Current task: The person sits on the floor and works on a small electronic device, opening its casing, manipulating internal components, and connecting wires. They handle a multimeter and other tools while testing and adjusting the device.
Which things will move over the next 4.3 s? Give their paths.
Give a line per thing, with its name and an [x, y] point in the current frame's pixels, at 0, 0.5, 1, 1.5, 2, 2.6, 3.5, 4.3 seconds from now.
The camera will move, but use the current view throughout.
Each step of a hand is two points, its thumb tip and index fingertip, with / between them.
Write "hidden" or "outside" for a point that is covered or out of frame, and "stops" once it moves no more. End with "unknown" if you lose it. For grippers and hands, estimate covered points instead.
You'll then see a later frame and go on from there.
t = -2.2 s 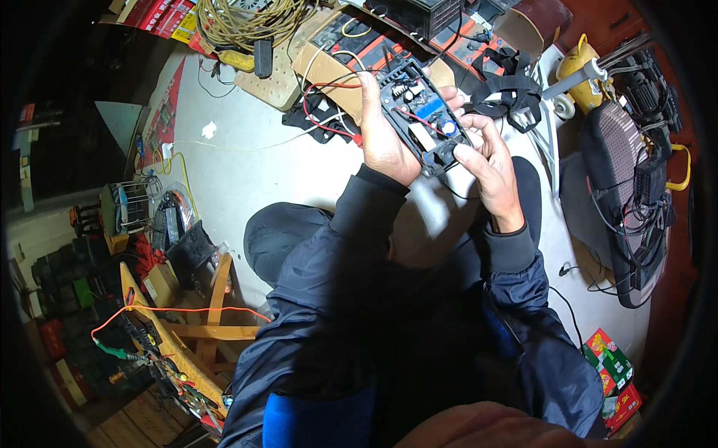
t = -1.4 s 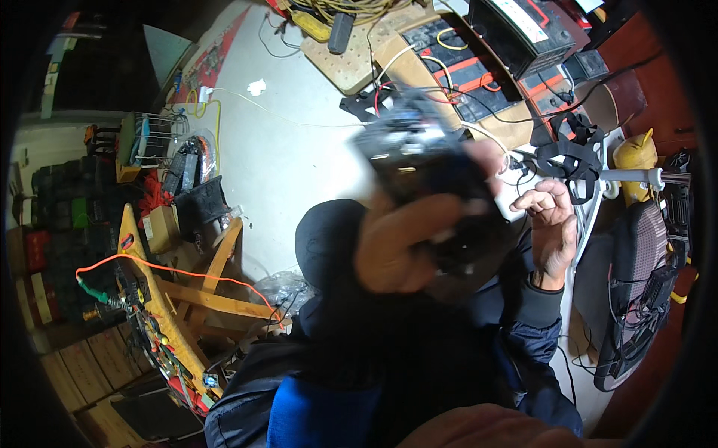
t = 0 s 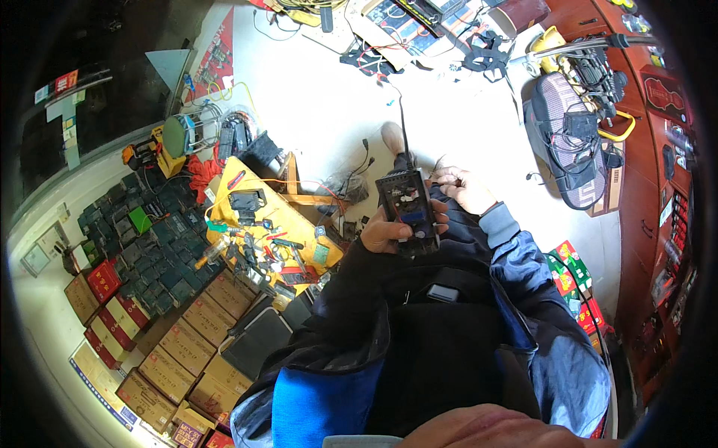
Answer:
open black charger with exposed circuit board and cords: [407, 213] [374, 221] [276, 220] [258, 202] [266, 185] [279, 115] [350, 52] [352, 39]
red battery lead with connector: [381, 77] [381, 77] [380, 84] [394, 84] [407, 87] [399, 85] [374, 87] [364, 74]
left hand: [407, 230]/[428, 182] [371, 260]/[400, 197] [263, 244]/[297, 203] [245, 223]/[276, 185] [247, 209]/[285, 175] [270, 129]/[300, 101] [348, 45]/[367, 51] [347, 31]/[369, 39]
right hand: [444, 189]/[437, 175] [444, 130]/[442, 137] [357, 79]/[371, 86] [377, 78]/[384, 87] [397, 79]/[403, 86] [390, 73]/[393, 81] [369, 61]/[364, 69] [370, 57]/[364, 59]

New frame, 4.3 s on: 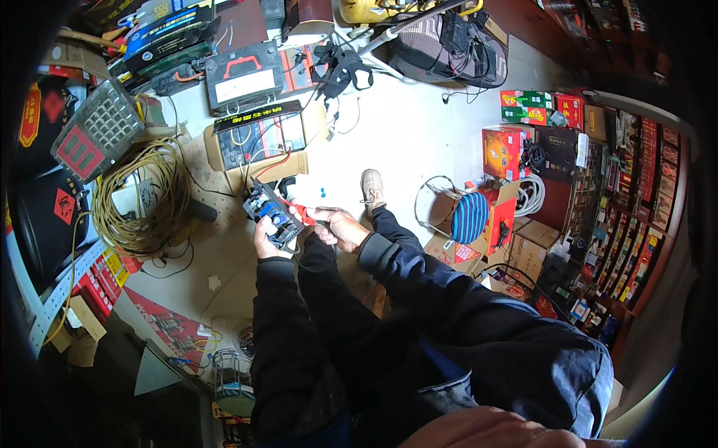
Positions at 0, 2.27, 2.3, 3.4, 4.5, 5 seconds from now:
open black charger with exposed circuit board and cords: [274, 217] [295, 223] [294, 224] [290, 228] [293, 207] [288, 210]
red battery lead with connector: [305, 217] [314, 230] [314, 228] [329, 212] hidden hidden
left hand: [265, 220]/[278, 196] [286, 228]/[295, 204] [286, 228]/[296, 205] [289, 229]/[294, 210] [277, 207]/[289, 192] [276, 209]/[293, 194]
right hand: [310, 211]/[306, 217] [328, 217]/[327, 229] [327, 218]/[327, 230] [335, 212]/[329, 217] [320, 223]/[319, 230] [319, 226]/[323, 233]

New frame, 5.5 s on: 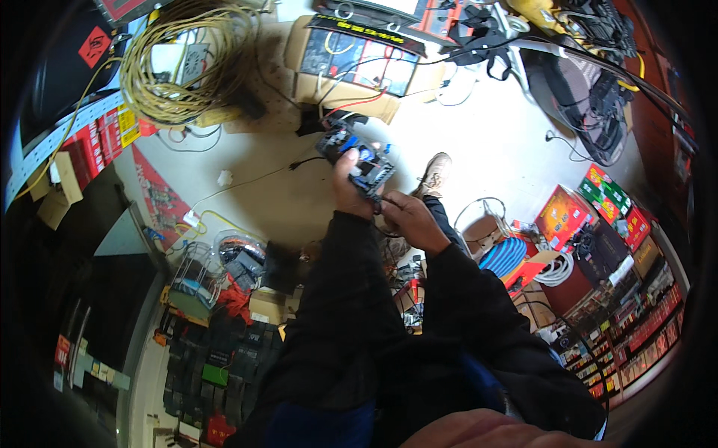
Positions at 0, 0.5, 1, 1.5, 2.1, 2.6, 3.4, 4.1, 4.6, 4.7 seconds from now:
open black charger with exposed circuit board and cords: [356, 158] [363, 161] [338, 152] [359, 287] [448, 358] [605, 314] [679, 289] [675, 284] [673, 267] [670, 265]
left hand: [341, 149]/[369, 142] [353, 152]/[375, 145] [327, 147]/[341, 136] [354, 293]/[371, 251] [482, 427]/[497, 376] [625, 359]/[632, 333] [681, 296]/[684, 281] [682, 287]/[680, 253] [682, 280]/[675, 244] [678, 274]/[671, 242]
right hand: [382, 206]/[383, 214] [390, 204]/[392, 215] [436, 204]/[430, 208] [512, 244]/[504, 252] [589, 251]/[588, 237] [633, 275]/[639, 257] [660, 303]/[652, 302] [663, 286]/[662, 272] [663, 274]/[662, 259] [662, 273]/[660, 257]

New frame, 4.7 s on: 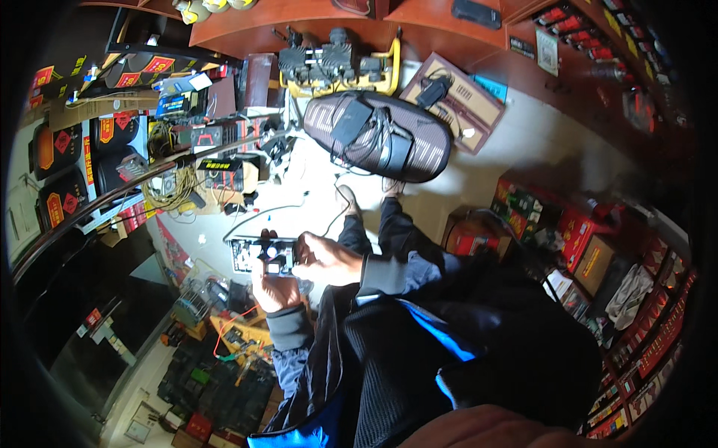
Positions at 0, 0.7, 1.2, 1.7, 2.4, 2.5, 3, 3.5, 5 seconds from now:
open black charger with exposed circuit board and cords: [265, 255] [278, 265] [256, 260] [239, 240] [230, 230] [231, 230] [241, 239] [257, 239] [264, 264]
left hand: [252, 260]/[257, 235] [268, 273]/[263, 249] [257, 269]/[252, 246] [236, 245]/[240, 226] [227, 237]/[235, 218] [228, 238]/[236, 219] [234, 245]/[240, 225] [252, 245]/[255, 226] [258, 270]/[258, 249]
right hand: [297, 270]/[298, 255] [310, 277]/[305, 270] [285, 273]/[283, 267] [261, 251]/[257, 243] [245, 243]/[247, 232] [246, 244]/[249, 234] [261, 256]/[268, 246] [299, 230]/[304, 226] [437, 155]/[441, 154]

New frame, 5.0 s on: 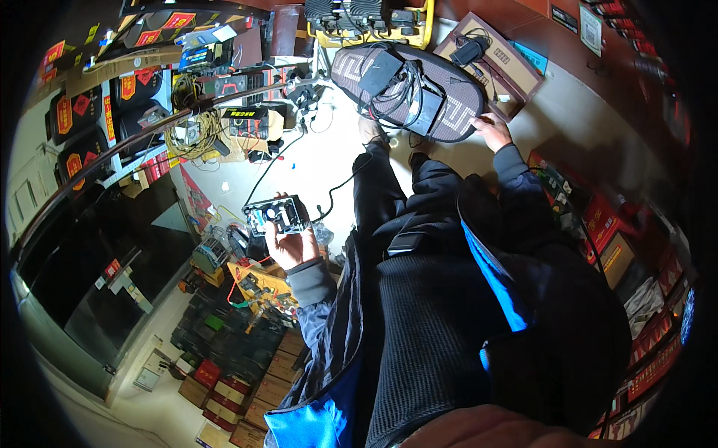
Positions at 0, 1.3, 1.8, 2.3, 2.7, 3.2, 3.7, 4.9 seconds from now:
open black charger with exposed circuit board and cords: [275, 216] [281, 204] [279, 202] [263, 171] [263, 170] [261, 195] [256, 212] [251, 180]
patterned scooter seat with chargers piled on it: [407, 92] [418, 93] [452, 112] [452, 112] [453, 107] [460, 107] [444, 99] [408, 60]
left hand: [268, 223]/[270, 200] [272, 210]/[274, 188] [270, 205]/[272, 185] [255, 176]/[261, 154] [256, 180]/[264, 159] [254, 201]/[260, 181] [249, 218]/[251, 199] [234, 184]/[248, 174]
right hand: [470, 117]/[475, 117] [486, 129]/[486, 129] [487, 133]/[487, 132] [498, 146]/[499, 144] [504, 144]/[508, 147] [485, 135]/[488, 134] [456, 83]/[463, 80] [395, 29]/[405, 29]

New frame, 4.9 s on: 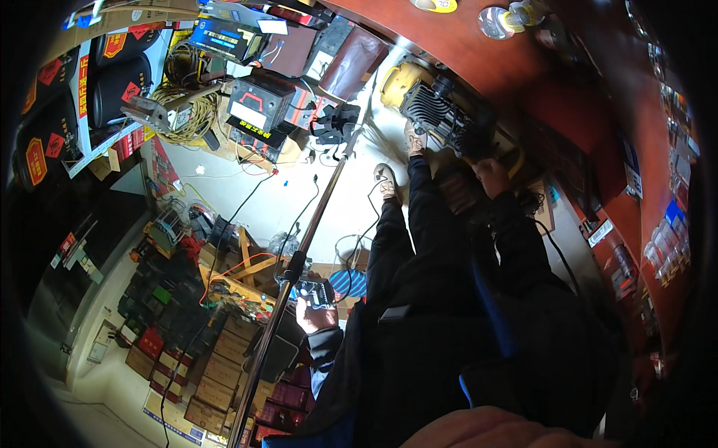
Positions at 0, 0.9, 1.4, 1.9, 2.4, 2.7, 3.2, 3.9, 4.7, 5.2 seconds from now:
open black charger with exposed circuit board and cords: [314, 293] [322, 295] [322, 297] [329, 301] [331, 288] [321, 301] [327, 352] [308, 370] [227, 335] [187, 307]
left hand: [299, 297]/[303, 276] [315, 300]/[320, 279] [314, 302]/[318, 281] [318, 306]/[322, 285] [328, 297]/[327, 277] [321, 312]/[317, 289] [331, 361]/[319, 341] [311, 378]/[300, 363] [229, 338]/[223, 327] [180, 311]/[178, 298]
right hand: [472, 164]/[478, 162] [407, 119]/[408, 113] [400, 144]/[400, 137] [414, 129]/[407, 108] [414, 125]/[411, 99] [414, 134]/[415, 114] [367, 328]/[359, 316] [324, 374]/[313, 363] [238, 343]/[229, 330] [200, 315]/[191, 301]

